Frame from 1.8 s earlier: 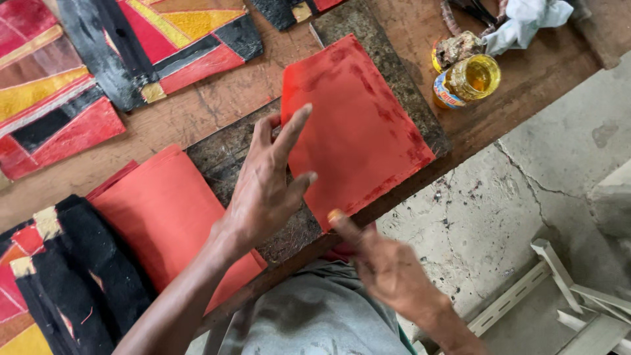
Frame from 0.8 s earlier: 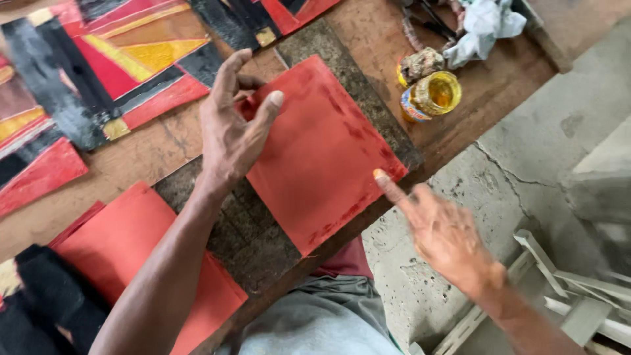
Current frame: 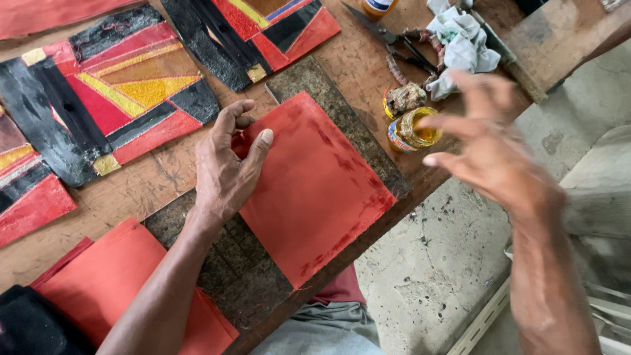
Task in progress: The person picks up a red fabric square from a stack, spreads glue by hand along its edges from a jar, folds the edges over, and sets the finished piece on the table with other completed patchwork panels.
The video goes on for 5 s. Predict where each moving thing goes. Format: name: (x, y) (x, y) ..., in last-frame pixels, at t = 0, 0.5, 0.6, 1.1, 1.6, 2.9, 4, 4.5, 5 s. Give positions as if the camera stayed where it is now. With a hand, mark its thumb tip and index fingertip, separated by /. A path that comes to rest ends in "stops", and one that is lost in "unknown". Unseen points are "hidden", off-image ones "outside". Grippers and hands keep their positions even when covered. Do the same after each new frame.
red fabric square: (311, 187) (311, 189) (311, 190) (310, 193) (302, 196) (300, 196) (313, 193) stops
left hand: (269, 133)/(248, 103) (270, 138)/(250, 109) (270, 138)/(250, 110) (267, 144)/(246, 114) (261, 149)/(240, 118) (255, 159)/(265, 144) (271, 155)/(279, 137) (275, 138)/(271, 141) (260, 146)/(271, 139)
right hand: (428, 167)/(423, 133) (483, 235)/(502, 164) (442, 251)/(439, 178) (362, 295)/(344, 230) (322, 324)/(297, 251) (372, 284)/(342, 236) (425, 203)/(435, 168) (423, 153)/(455, 125) (389, 225)/(375, 190)

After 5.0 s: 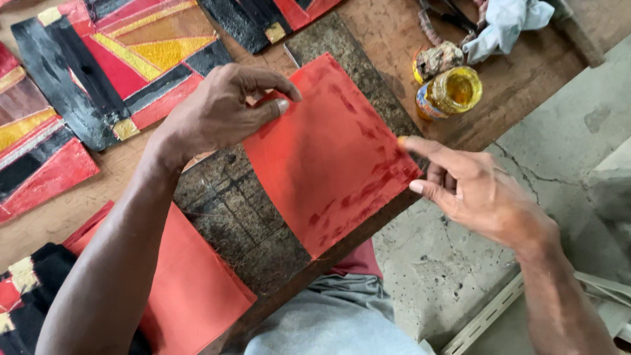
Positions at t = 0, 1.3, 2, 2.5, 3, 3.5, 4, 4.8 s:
red fabric square: (331, 156) (360, 86) (364, 137) (356, 159) (348, 167) (340, 166) (333, 170) (334, 171)
left hand: (279, 106)/(291, 99) (288, 118)/(324, 43) (341, 202)/(321, 141) (331, 232)/(308, 169) (324, 240)/(304, 182) (314, 240)/(302, 188) (307, 245)/(293, 191) (258, 162)/(259, 154)
right hand: (416, 196)/(402, 158) (522, 184)/(554, 123) (484, 135)/(480, 87) (562, 154)/(617, 112) (434, 244)/(427, 183) (382, 279)/(386, 207) (343, 295)/(330, 249) (409, 237)/(405, 183)

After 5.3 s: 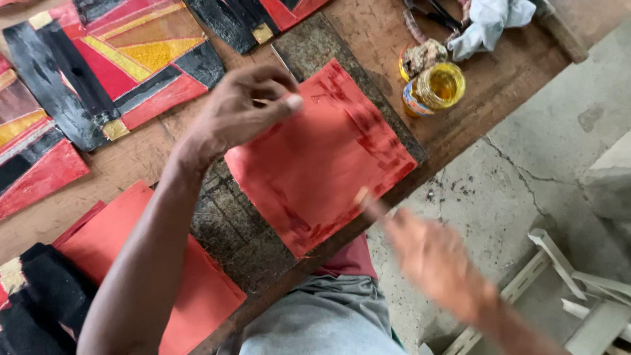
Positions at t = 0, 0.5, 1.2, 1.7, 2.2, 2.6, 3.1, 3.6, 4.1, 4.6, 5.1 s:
red fabric square: (319, 158) (322, 155) (320, 158) (319, 162) (306, 166) (300, 170) (300, 172) (309, 165) (307, 167) (312, 165) (317, 184)
left hand: (297, 102)/(293, 90) (304, 86)/(310, 71) (307, 94)/(308, 73) (304, 101)/(305, 75) (282, 104)/(284, 73) (254, 121)/(255, 84) (244, 154)/(246, 101) (251, 158)/(249, 112) (254, 142)/(245, 100) (251, 171)/(236, 133) (240, 207)/(213, 167)
right hand: (394, 236)/(366, 188) (464, 151)/(471, 96) (475, 128)/(483, 99) (389, 241)/(384, 174) (353, 268)/(340, 226) (324, 279)/(306, 214) (358, 262)/(330, 221) (368, 247)/(337, 209) (395, 238)/(357, 179) (463, 139)/(527, 55) (372, 122)/(352, 7)

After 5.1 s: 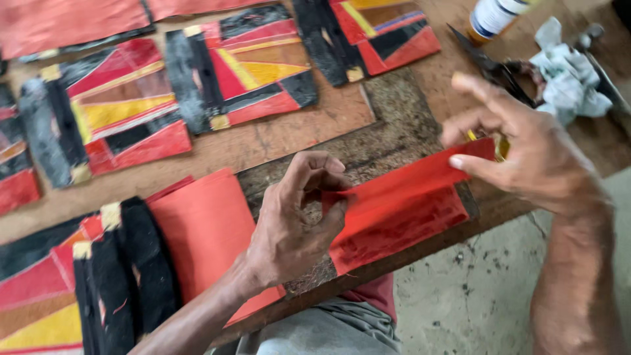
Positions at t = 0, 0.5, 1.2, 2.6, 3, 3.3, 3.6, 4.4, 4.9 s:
red fabric square: (404, 202) (302, 210) outside hidden hidden outside stops
left hand: (340, 204)/(334, 168) (169, 209)/(129, 177) outside unknown
right hand: (456, 165)/(467, 76) (411, 124)/(386, 56) outside unknown

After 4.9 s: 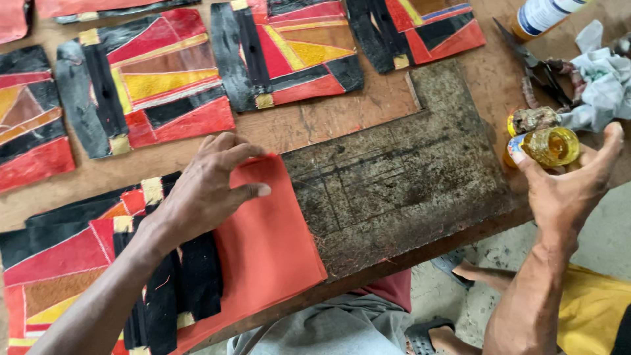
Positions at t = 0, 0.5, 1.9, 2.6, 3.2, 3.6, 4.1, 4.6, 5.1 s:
red fabric square: (264, 237) (266, 234) (262, 236) (261, 235) (262, 239) (263, 235) (265, 238) (263, 241) (286, 224)
open jar of yellow glue: (543, 148) (515, 153) (495, 168) (535, 160) (524, 158) (538, 153) stops
left hand: (265, 193)/(261, 154) (245, 165)/(247, 148) (243, 193)/(234, 171) (233, 201)/(235, 178) (237, 193)/(244, 175) (251, 190)/(251, 173) (245, 185)/(243, 156) (232, 194)/(231, 181) (211, 226)/(210, 189)
right hand: (522, 168)/(604, 140) (493, 164)/(585, 118) (472, 184)/(561, 135) (509, 174)/(599, 136) (499, 173)/(586, 128) (512, 166)/(602, 128) (510, 167)/(585, 132) (302, 217)/(320, 145) (327, 169)/(340, 102)

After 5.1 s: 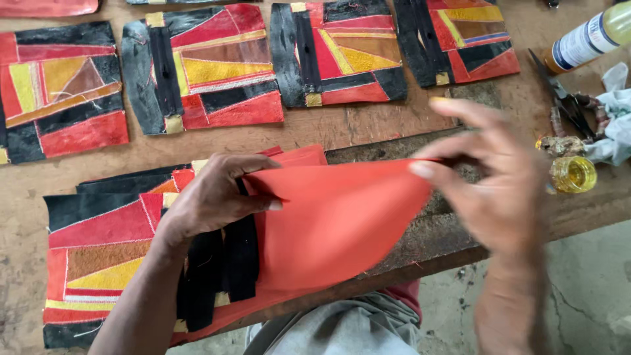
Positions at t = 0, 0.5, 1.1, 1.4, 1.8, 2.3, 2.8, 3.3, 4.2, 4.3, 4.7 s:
red fabric square: (330, 217) (433, 207) (499, 185) (502, 178) (510, 175) outside (530, 188) (524, 177) (521, 172) (518, 173) (521, 177)
left hand: (280, 208)/(280, 174) (313, 214)/(337, 213) (471, 171)/(492, 137) (473, 156)/(509, 131) (476, 152)/(510, 128) (579, 197)/outside (497, 167)/(538, 139) (495, 153)/(524, 130) (500, 148)/(523, 122) (498, 148)/(514, 124) (500, 152)/(523, 126)
right hand: (415, 164)/(441, 105) (576, 247)/(616, 193) (572, 226)/(607, 211) (564, 222)/(594, 211) (605, 210)/outside outside outside (622, 220)/outside (616, 205)/(630, 164) (622, 215)/outside outside

